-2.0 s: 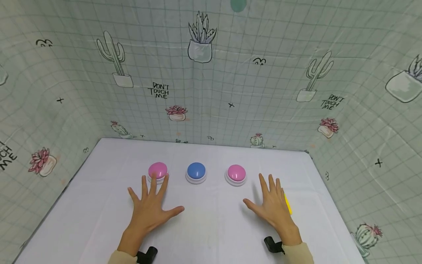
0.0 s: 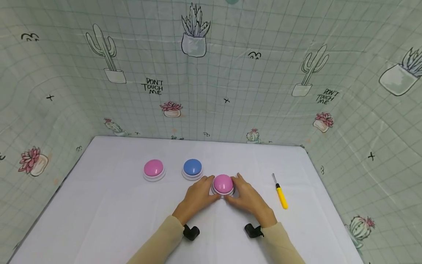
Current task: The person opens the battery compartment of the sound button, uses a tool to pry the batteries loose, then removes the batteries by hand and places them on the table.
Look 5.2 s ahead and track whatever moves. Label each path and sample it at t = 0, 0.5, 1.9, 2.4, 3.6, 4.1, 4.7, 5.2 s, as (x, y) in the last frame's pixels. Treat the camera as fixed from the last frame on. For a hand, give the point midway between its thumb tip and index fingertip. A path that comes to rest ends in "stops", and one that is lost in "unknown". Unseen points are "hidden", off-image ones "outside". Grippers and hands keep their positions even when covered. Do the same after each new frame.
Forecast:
pink sound button with white base: (224, 185) (209, 196) (206, 197) (207, 196) (208, 197) (208, 198) (208, 200) (210, 197)
left hand: (218, 186) (204, 198) (202, 199) (203, 196) (204, 196) (205, 197) (204, 191) (207, 195)
right hand: (229, 186) (215, 196) (213, 197) (213, 197) (214, 198) (215, 196) (217, 194) (218, 193)

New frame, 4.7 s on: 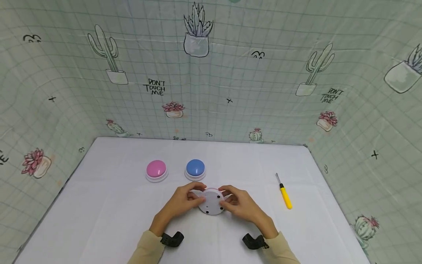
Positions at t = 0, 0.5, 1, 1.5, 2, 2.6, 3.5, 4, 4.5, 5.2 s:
white battery cover: (212, 194) (214, 191) (216, 198) (215, 198) (213, 205) (210, 208) (210, 206) stops
right hand: (220, 195) (221, 193) (219, 192) (217, 196) (217, 198) (217, 199) (213, 201) (212, 202) (212, 205) (214, 208)

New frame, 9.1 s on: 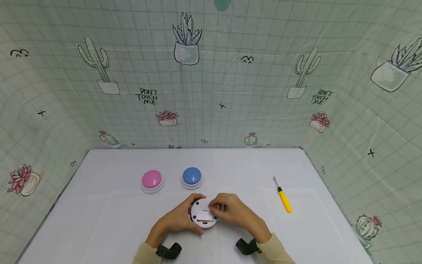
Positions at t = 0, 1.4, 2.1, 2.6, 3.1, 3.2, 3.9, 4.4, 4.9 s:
white battery cover: (204, 216) (228, 198) (243, 196) stops
yellow-handled screwdriver: (282, 196) (282, 196) (282, 196) (282, 196) (282, 196) (282, 196) (283, 197) (283, 196) (276, 185)
right hand: (212, 207) (232, 193) (246, 192) (246, 191) (256, 184) (261, 182) (281, 183) (280, 192) (275, 185)

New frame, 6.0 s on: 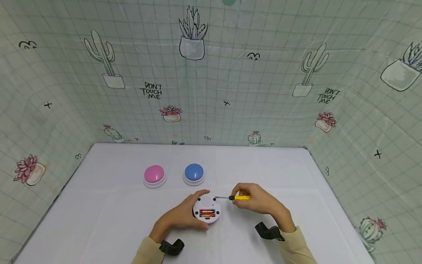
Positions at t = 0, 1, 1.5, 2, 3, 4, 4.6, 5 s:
yellow-handled screwdriver: (237, 198) (236, 204) stops
right hand: (235, 199) (232, 207) stops

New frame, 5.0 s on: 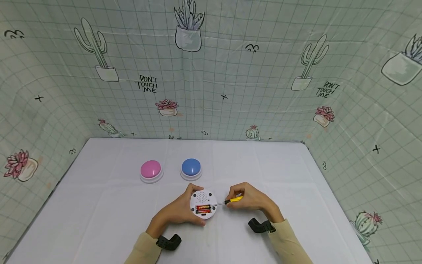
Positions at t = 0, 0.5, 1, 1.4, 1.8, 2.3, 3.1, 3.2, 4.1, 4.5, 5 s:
yellow-handled screwdriver: (232, 200) (231, 204) (230, 205) (230, 204) (227, 205) (230, 204) (231, 203) (231, 203) (232, 203) (245, 195) (274, 178)
right hand: (229, 204) (228, 207) (228, 209) (228, 208) (224, 209) (229, 209) (229, 207) (229, 207) (229, 207) (243, 197) (270, 175)

